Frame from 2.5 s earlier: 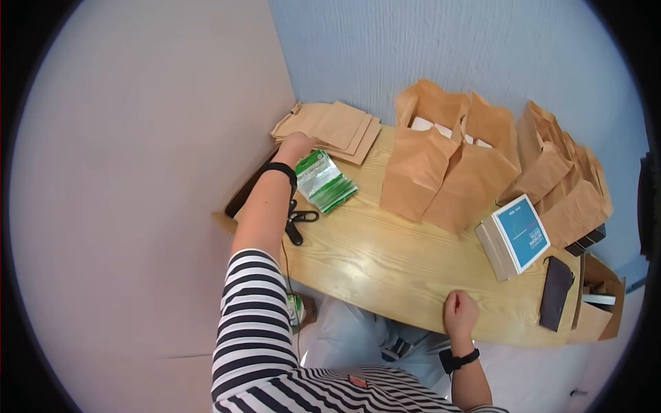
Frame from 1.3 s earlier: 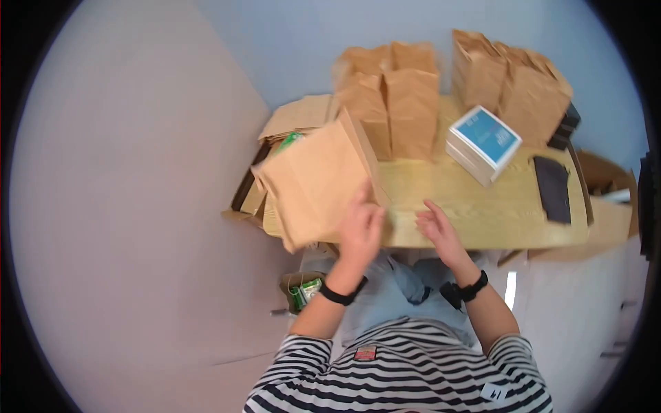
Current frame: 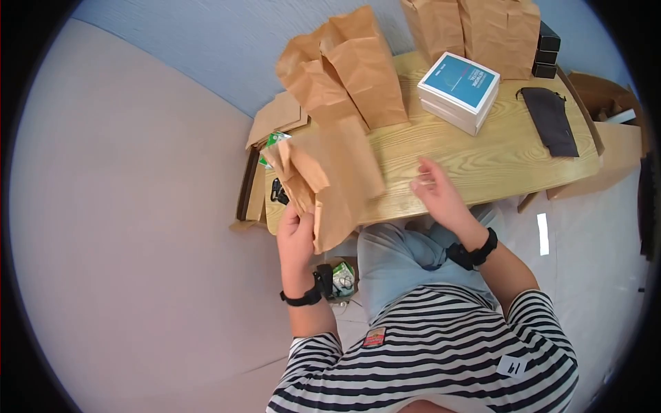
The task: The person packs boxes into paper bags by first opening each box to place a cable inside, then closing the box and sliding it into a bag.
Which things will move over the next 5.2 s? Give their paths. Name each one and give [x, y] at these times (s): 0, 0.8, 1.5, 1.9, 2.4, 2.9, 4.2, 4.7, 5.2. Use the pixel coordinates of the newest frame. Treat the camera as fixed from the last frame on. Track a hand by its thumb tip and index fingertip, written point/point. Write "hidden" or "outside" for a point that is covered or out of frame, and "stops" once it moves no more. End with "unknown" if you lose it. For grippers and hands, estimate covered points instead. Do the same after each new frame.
brown paper bag: [325, 181] [372, 177] [371, 177] [369, 177] [371, 175] [364, 172] [353, 168] [351, 161] [352, 173]
stack of white boxes with a blue label: [459, 90] [459, 90] [458, 91] [468, 135] [465, 171] [461, 186] [438, 168] [434, 181] [434, 181]
left hand: [314, 206]/[320, 202] [394, 185]/[386, 194] [394, 184]/[387, 194] [392, 185]/[386, 194] [396, 189]/[387, 195] [379, 188]/[371, 193] [370, 187]/[367, 189] [371, 180]/[369, 177] [378, 185]/[375, 186]
right hand: [415, 186]/[418, 162] [485, 107]/[491, 116] [485, 81]/[486, 88] [496, 121]/[494, 121] [503, 179]/[510, 177] [496, 202]/[482, 187] [470, 186]/[459, 175] [465, 205]/[470, 165] [463, 201]/[462, 171]

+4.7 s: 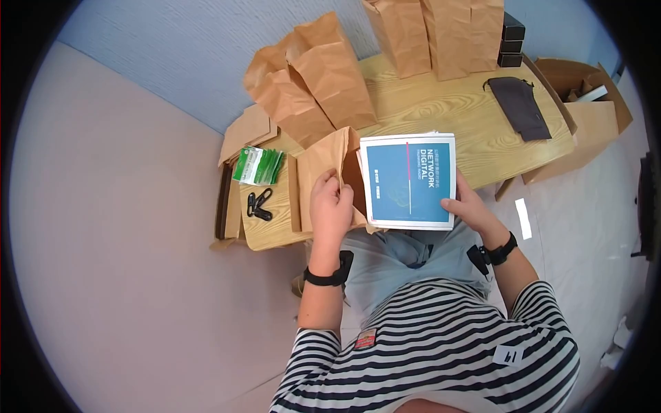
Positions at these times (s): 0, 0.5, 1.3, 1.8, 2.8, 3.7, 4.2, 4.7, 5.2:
brown paper bag: [324, 170] [326, 182] [353, 198] [345, 168] [348, 163] [403, 87] [380, 71] [359, 66] [357, 64]
stack of white boxes with a blue label: [409, 181] [410, 181] [380, 174] [350, 168] [351, 170] [388, 63] [364, 49] [342, 47] [345, 43]
left hand: [346, 186]/[344, 184] [354, 191]/[351, 192] [412, 209]/[406, 205] [332, 202]/[328, 182] [352, 215]/[355, 202] [328, 190]/[317, 183] [318, 199]/[305, 192] stops
right hand: [442, 201]/[444, 161] [440, 197]/[436, 168] [400, 199]/[397, 181] [374, 202]/[374, 153] [385, 234]/[387, 195] [415, 121]/[419, 107] [390, 101]/[395, 90] [378, 94]/[380, 86] [391, 125]/[399, 103]

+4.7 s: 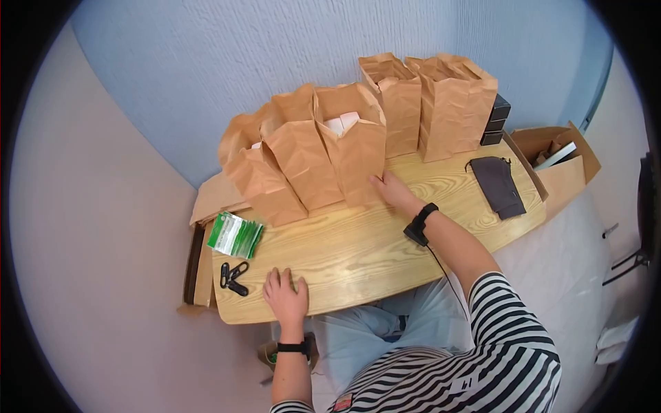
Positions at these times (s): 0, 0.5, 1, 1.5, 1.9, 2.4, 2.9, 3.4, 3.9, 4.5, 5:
bunch of green and clear packets: [236, 235] [236, 235] [236, 235] [236, 235] [236, 235] [236, 235] [236, 235] [231, 234] [221, 233] [216, 248] [219, 248]
left hand: [301, 280]/[287, 271] [302, 282]/[289, 273] [281, 286]/[270, 275] [279, 285]/[268, 275] [278, 286]/[267, 275] [277, 285]/[266, 276] [277, 284]/[265, 273] [255, 253]/[230, 239] [238, 244]/[234, 239] [257, 243]/[239, 228] [296, 271]/[277, 259]
right hand: [370, 178]/[370, 167] [381, 211]/[388, 188] [463, 230]/[469, 217] [461, 227]/[470, 209] stops

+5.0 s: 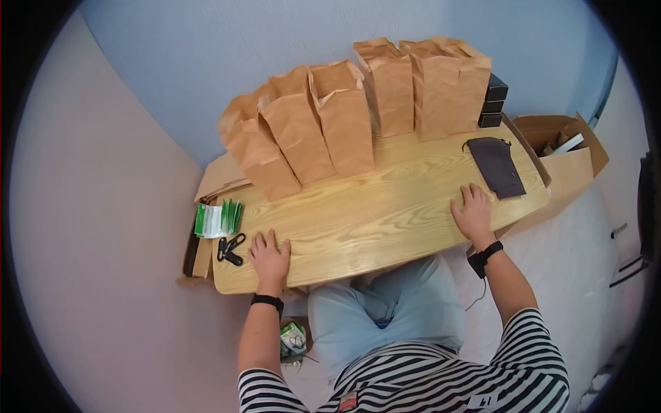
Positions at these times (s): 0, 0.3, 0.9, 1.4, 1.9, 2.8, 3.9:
right hand: [454, 203]/[465, 187] [412, 222]/[421, 208] [243, 346]/[262, 334] [247, 361]/[262, 348] [246, 360]/[261, 348] [446, 202]/[452, 208] [445, 201]/[452, 209]

